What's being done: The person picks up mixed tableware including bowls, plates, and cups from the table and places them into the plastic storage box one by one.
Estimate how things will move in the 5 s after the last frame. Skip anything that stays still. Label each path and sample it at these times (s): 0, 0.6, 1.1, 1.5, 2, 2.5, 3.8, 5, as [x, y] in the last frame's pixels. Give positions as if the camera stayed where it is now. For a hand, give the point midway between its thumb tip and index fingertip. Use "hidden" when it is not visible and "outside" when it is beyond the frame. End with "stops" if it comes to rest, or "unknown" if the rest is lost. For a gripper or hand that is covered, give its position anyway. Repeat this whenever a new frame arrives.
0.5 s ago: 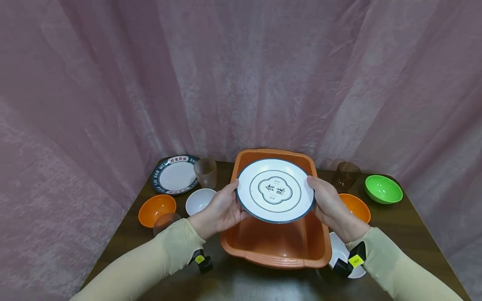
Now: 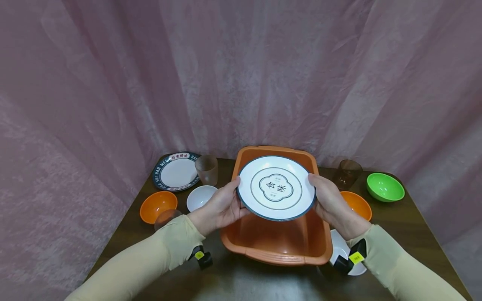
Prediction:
white plate with thin dark rim and center emblem: [276, 188] [274, 183] [273, 179] [278, 178] [279, 178] [279, 179] [278, 184] [275, 189]
left hand: [244, 176] [244, 171] [245, 166] [252, 166] [258, 167] [261, 169] [261, 173] [258, 175]
right hand: [305, 171] [309, 171] [306, 175] [296, 187] [292, 198] [289, 203] unknown

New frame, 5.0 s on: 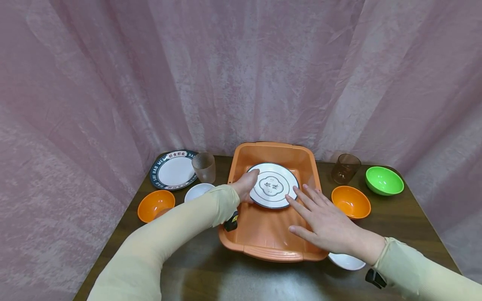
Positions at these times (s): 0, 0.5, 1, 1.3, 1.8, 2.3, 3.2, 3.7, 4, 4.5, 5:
left hand: [256, 172] [256, 162] [252, 181] [248, 201] [246, 207] [243, 207] [222, 188] unknown
right hand: [285, 211] [288, 212] [303, 204] [308, 206] [307, 208] [300, 211] [277, 205] [256, 202] [242, 200] [221, 199] unknown

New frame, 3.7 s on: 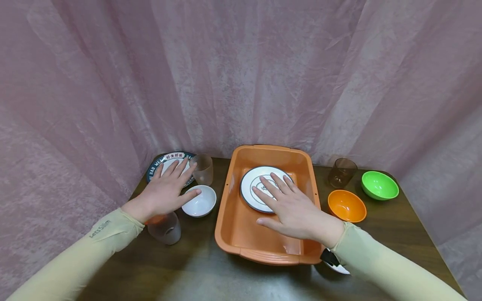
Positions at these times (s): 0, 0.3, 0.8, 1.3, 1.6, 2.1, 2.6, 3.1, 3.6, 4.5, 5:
right hand: [253, 204] [240, 201] [219, 200] unknown

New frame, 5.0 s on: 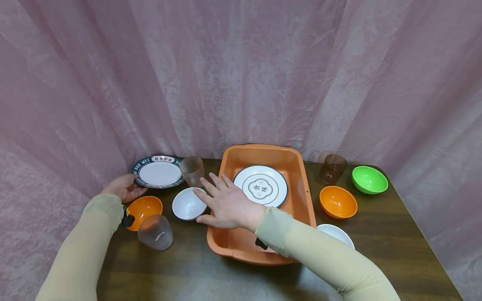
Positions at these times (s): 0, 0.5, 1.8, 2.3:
plate with wide dark green lettered border: [159, 172] [158, 172] [146, 162] hidden
left hand: [137, 177] [137, 175] [125, 166] unknown

